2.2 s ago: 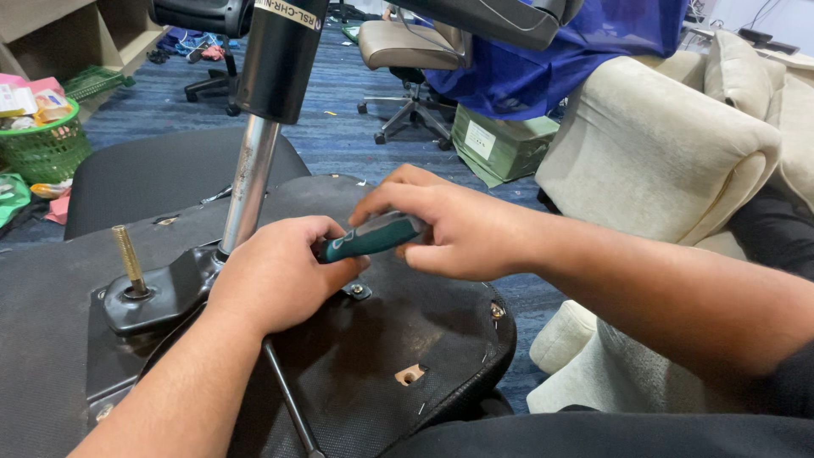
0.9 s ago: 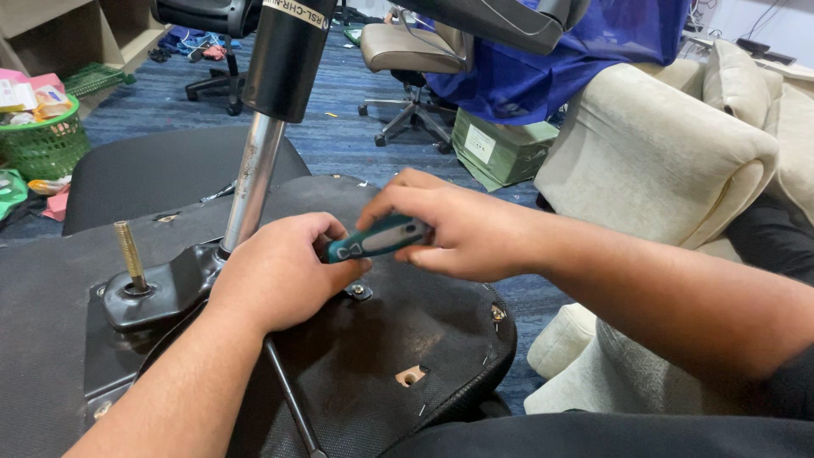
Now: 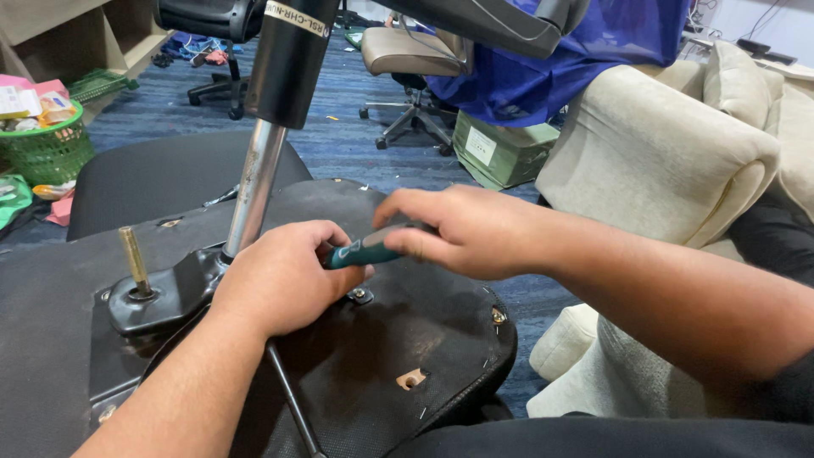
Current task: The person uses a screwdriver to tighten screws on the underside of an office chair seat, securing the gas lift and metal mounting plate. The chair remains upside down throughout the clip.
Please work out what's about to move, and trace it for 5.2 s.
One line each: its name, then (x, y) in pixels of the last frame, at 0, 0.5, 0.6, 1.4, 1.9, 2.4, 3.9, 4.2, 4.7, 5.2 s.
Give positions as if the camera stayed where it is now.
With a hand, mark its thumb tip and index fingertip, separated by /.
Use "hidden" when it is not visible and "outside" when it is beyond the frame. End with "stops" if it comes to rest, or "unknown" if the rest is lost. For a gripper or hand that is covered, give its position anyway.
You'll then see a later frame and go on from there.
teal and grey screwdriver: (354, 252) (352, 256) (353, 254) (353, 254) (352, 252) (354, 249) (346, 250) (342, 262) (347, 267) (367, 229)
left hand: (371, 273)/(344, 271) (369, 278)/(343, 274) (370, 275)/(342, 273) (367, 275)/(343, 265) (363, 273)/(341, 270) (360, 271)/(342, 262) (360, 269)/(343, 265) (359, 284)/(346, 260) (357, 281)/(349, 262) (352, 289)/(341, 237)
right hand: (396, 249)/(384, 228) (395, 264)/(371, 236) (406, 261)/(362, 236) (395, 247)/(387, 232) (389, 252)/(376, 230) (421, 138)/(481, 13) (383, 255)/(364, 205) (383, 264)/(360, 247) (366, 302)/(334, 264) (403, 213)/(382, 206)

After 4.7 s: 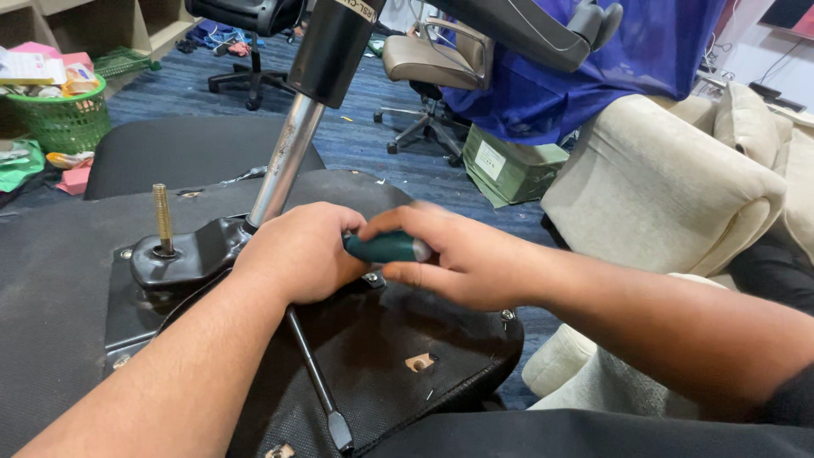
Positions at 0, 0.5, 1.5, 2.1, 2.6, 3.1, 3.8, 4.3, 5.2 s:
teal and grey screwdriver: (371, 247) (393, 214) (441, 154) (439, 177) (437, 183) (434, 182) (437, 178) (437, 184) (437, 187)
left hand: (377, 263)/(370, 245) (371, 271)/(364, 220) (308, 158)/(280, 127) (302, 197)/(282, 199) (301, 206)/(283, 207) (297, 213)/(280, 216) stops
right hand: (390, 281)/(362, 242) (432, 200)/(411, 192) (482, 96)/(468, 117) (474, 129)/(457, 118) (446, 149)/(455, 134) (449, 133)/(455, 127) (453, 129)/(457, 130) (455, 137)/(456, 142) (457, 143)/(456, 153)

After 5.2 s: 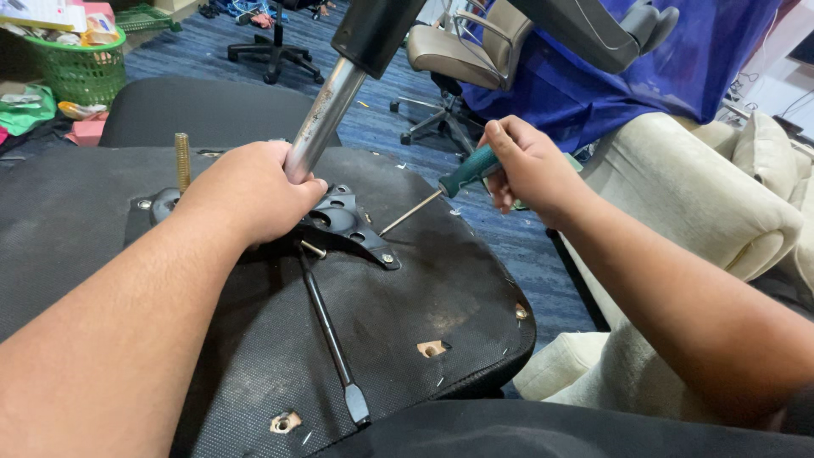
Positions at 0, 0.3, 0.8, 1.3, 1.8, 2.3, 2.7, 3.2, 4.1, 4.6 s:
teal and grey screwdriver: (459, 178) (461, 170) (459, 169) (455, 168) (453, 173) (454, 177) (448, 175) stops
right hand: (487, 134)/(483, 145) (503, 148)/(491, 130) (499, 133)/(484, 128) (486, 147)/(476, 129) (489, 135)/(476, 140) (486, 132)/(475, 145) (492, 162)/(475, 145) (479, 156)/(471, 149) (484, 144)/(478, 144) (483, 135)/(467, 145)

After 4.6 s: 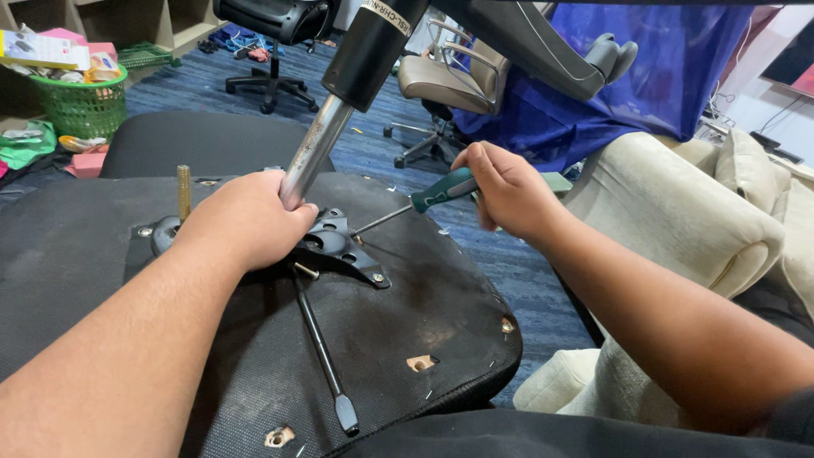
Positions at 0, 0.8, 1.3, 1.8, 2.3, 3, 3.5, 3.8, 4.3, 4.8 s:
right hand: (466, 158)/(453, 168) (475, 181)/(464, 160) (472, 171)/(462, 157) (464, 166)/(456, 164) (464, 163)/(456, 173) (464, 182)/(454, 166) (458, 171)/(452, 171) (458, 192)/(455, 165) (463, 185)/(457, 168) (462, 177)/(453, 164)

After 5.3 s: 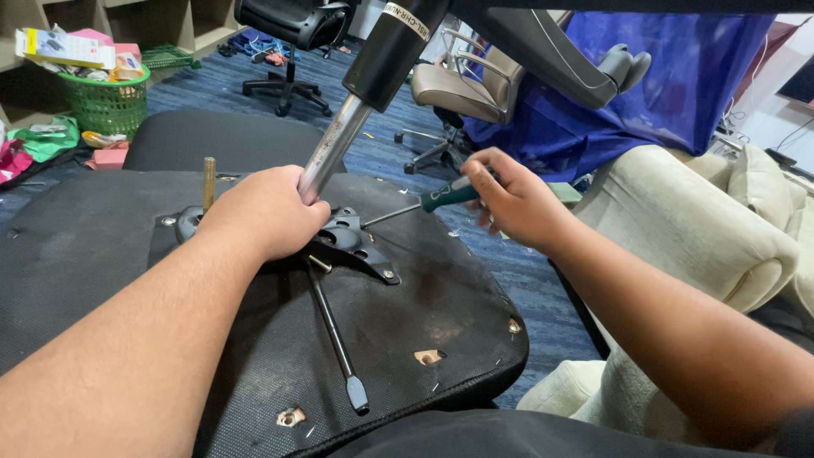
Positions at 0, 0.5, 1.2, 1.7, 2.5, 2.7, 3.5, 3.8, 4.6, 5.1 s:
teal and grey screwdriver: (438, 198) (437, 199) (438, 199) (438, 202) (437, 200) (435, 197) (441, 174) (412, 216) (426, 169) (413, 208)
left hand: (322, 209)/(308, 205) (323, 208)/(309, 207) (322, 209)/(308, 205) (322, 207)/(308, 205) (322, 209)/(307, 206) (323, 208)/(308, 206) (323, 209)/(308, 208) (310, 163)/(279, 116) (314, 137)/(292, 131) (357, 174)/(333, 108)
right hand: (472, 175)/(465, 175) (469, 176)/(459, 173) (473, 176)/(469, 170) (472, 179)/(469, 170) (473, 178)/(464, 176) (468, 189)/(466, 158) (477, 156)/(471, 150) (447, 222)/(435, 205) (469, 170)/(458, 165) (461, 182)/(450, 176)

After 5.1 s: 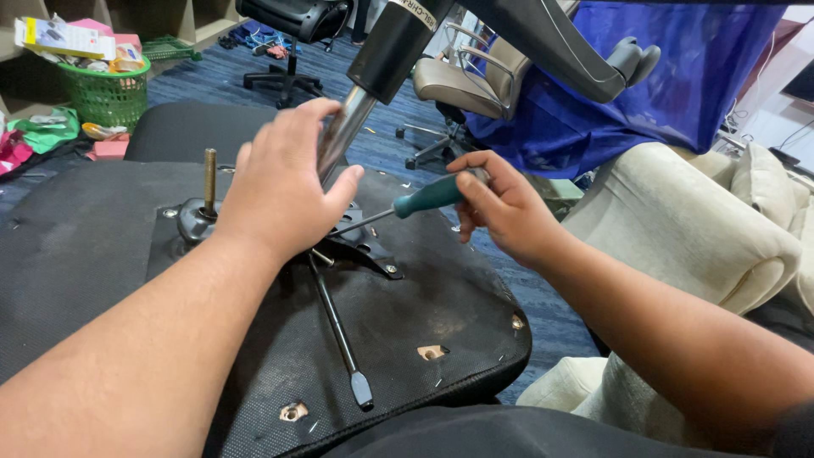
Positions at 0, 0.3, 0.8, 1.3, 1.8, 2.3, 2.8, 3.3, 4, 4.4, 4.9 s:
teal and grey screwdriver: (416, 202) (393, 205) (396, 218) (399, 225) (399, 243) (399, 241) (397, 239) (401, 237) (401, 231) stops
left hand: (360, 167)/(335, 99) (392, 223)/(393, 186) (377, 242)/(377, 225) (394, 253)/(376, 235) (392, 272)/(389, 242) (385, 262)/(382, 233) (384, 250)/(387, 227) (379, 254)/(374, 228) (373, 248)/(382, 223) stops
right hand: (464, 176)/(453, 170) (447, 201)/(435, 178) (434, 231)/(428, 185) (428, 239)/(428, 198) (428, 266)/(410, 230) (428, 256)/(420, 225) (433, 215)/(412, 234) (426, 254)/(415, 220) (430, 236)/(421, 218) (441, 236)/(424, 212) (437, 224)/(427, 212)

